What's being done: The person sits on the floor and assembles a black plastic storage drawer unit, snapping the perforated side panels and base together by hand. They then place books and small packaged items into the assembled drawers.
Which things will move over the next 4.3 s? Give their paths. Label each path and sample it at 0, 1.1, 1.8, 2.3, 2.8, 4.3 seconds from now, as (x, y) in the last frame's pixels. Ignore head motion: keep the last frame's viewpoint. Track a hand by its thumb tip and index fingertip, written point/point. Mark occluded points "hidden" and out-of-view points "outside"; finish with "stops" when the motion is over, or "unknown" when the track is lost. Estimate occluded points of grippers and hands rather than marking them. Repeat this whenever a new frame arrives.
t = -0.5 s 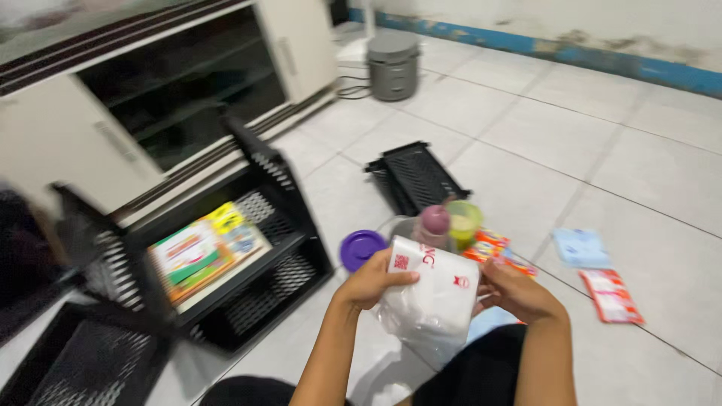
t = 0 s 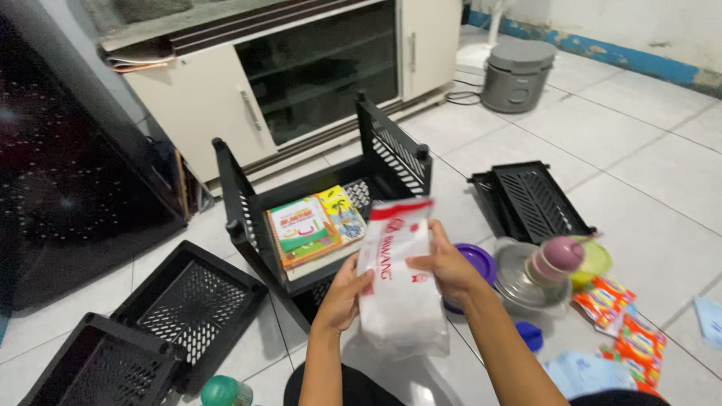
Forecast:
white plastic bag pack with red print: (400, 277) (367, 203) (367, 205) (366, 212) (365, 207) hidden
left hand: (374, 273)/(374, 251) (367, 239)/(358, 208) (379, 243)/(365, 217) (377, 237)/(359, 214) (366, 231)/(350, 214) (656, 355)/(661, 346)
right hand: (406, 262)/(413, 226) (378, 239)/(379, 227) (380, 240)/(376, 231) (351, 199)/(351, 189) (371, 234)/(375, 216) (680, 336)/outside

